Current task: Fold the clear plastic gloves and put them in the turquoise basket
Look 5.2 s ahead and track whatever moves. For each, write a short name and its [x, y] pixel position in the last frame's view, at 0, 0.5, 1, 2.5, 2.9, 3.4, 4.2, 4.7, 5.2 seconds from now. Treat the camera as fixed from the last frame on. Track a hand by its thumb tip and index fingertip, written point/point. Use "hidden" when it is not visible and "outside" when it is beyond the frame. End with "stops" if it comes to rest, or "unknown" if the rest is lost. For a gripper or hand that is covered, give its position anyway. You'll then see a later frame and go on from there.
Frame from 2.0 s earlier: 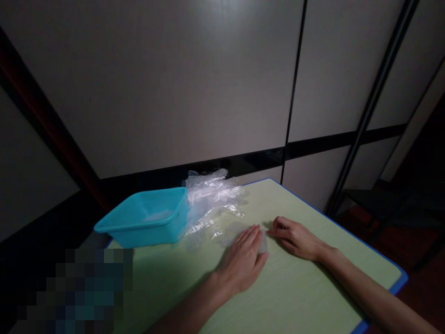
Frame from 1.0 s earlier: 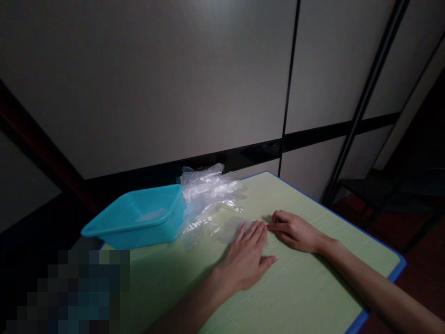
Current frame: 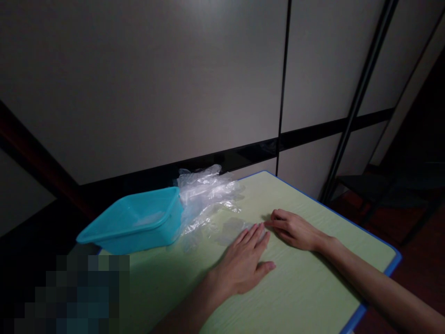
folded clear plastic glove: [243, 232] [245, 232] [244, 232] [247, 245] [246, 242] stops
right hand: [276, 231]/[263, 227] [274, 231]/[263, 229] [275, 232]/[263, 230] [275, 260]/[266, 270] [276, 240]/[272, 248] [273, 248]/[272, 251] [281, 251]/[269, 256] [284, 256]/[268, 262] [281, 269]/[261, 275]

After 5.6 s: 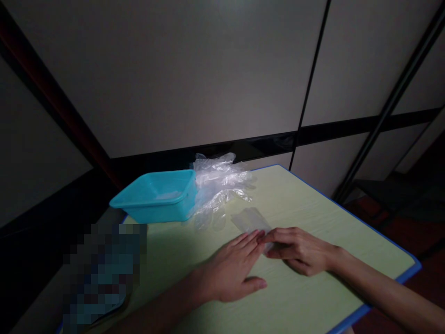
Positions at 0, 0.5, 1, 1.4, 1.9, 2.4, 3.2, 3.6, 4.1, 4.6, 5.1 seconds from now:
right hand: [285, 260]/[264, 260] [288, 235]/[276, 238] [277, 235]/[281, 234] [278, 235]/[281, 234] [278, 235]/[281, 236] [285, 233]/[287, 237] [280, 238]/[286, 243] [280, 245]/[271, 244] [281, 247]/[268, 246] unknown

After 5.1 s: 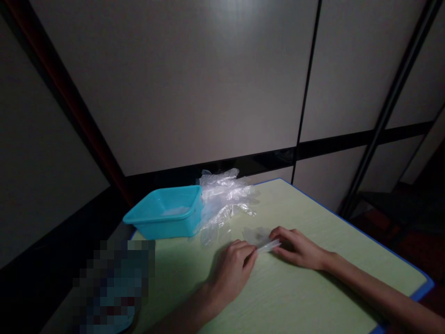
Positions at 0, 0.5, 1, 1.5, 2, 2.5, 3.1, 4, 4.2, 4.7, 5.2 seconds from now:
folded clear plastic glove: [263, 241] [258, 237] [257, 237] [255, 239] [251, 241] [255, 244] [255, 244] [256, 242] stops
left hand: [255, 255]/[260, 259] [249, 247]/[239, 219] [249, 248]/[238, 218] [250, 248]/[239, 219] [248, 250]/[245, 225] [253, 262]/[259, 237] [254, 265]/[259, 241] [249, 261]/[254, 234] [249, 262]/[254, 236] [251, 247]/[253, 248] [254, 245]/[255, 238]
right hand: [276, 249]/[271, 244] [263, 232]/[264, 224] [264, 230]/[265, 222] [256, 254]/[251, 228] [254, 270]/[247, 233] [257, 269]/[249, 232] [258, 271]/[249, 234] [269, 244]/[269, 248] [271, 244]/[269, 246] [265, 229]/[266, 235] [261, 243]/[256, 240]

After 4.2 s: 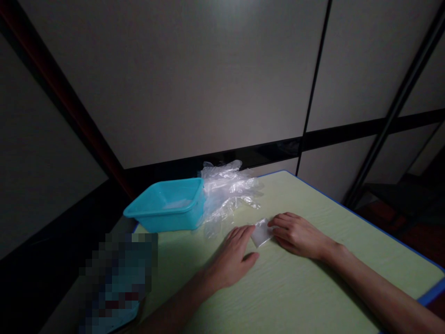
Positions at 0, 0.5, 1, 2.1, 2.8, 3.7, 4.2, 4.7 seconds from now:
folded clear plastic glove: [261, 233] [262, 236] [261, 233] [262, 243] [260, 234] [261, 231] [261, 232] [261, 234]
left hand: [253, 255]/[258, 229] [255, 241]/[258, 241] [259, 238]/[260, 232] [254, 230]/[248, 239] [257, 237]/[257, 232] [257, 238]/[253, 217] [258, 239]/[250, 213] [260, 239]/[258, 225]
right hand: [276, 237]/[274, 239] [270, 222]/[272, 228] [266, 237]/[261, 234] [264, 245]/[258, 237] [263, 237]/[257, 227] [262, 235]/[254, 210] [262, 236]/[253, 222] [263, 236]/[253, 217]

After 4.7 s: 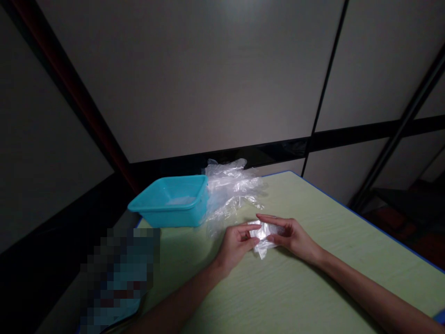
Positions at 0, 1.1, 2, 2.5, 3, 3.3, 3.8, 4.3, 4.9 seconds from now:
folded clear plastic glove: [266, 236] [265, 230] [264, 228] [277, 207] [253, 236] [253, 236] [257, 241] [265, 230] [219, 204]
left hand: [264, 240]/[262, 226] [261, 240]/[258, 216] [259, 238]/[250, 208] [251, 230]/[247, 212] [245, 226]/[257, 221] [249, 228]/[261, 222] [255, 234]/[264, 229] [263, 246]/[266, 242] [229, 236]/[242, 221]
right hand: [267, 238]/[258, 217] [268, 237]/[261, 208] [270, 232]/[265, 207] [282, 210]/[288, 194] [268, 266]/[256, 229] [275, 220]/[260, 210] [271, 225]/[257, 225] [275, 222]/[267, 214] unknown

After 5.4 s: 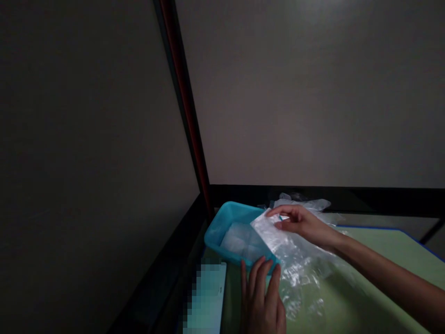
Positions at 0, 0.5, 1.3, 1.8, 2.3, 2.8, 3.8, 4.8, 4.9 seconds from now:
folded clear plastic glove: [274, 235] [249, 235] [241, 238] [242, 237] [242, 237] [250, 237] stops
flat clear plastic glove: hidden hidden hidden hidden hidden hidden [304, 253] outside outside
left hand: [267, 298]/[282, 269] [273, 306]/[284, 270] [275, 301]/[285, 271] [274, 298]/[284, 270] [275, 298]/[283, 264] [280, 298]/[295, 271] [303, 322]/[320, 327] outside/[334, 328] outside
right hand: [275, 226]/[267, 218] [252, 227]/[253, 226] [239, 228]/[240, 225] unknown

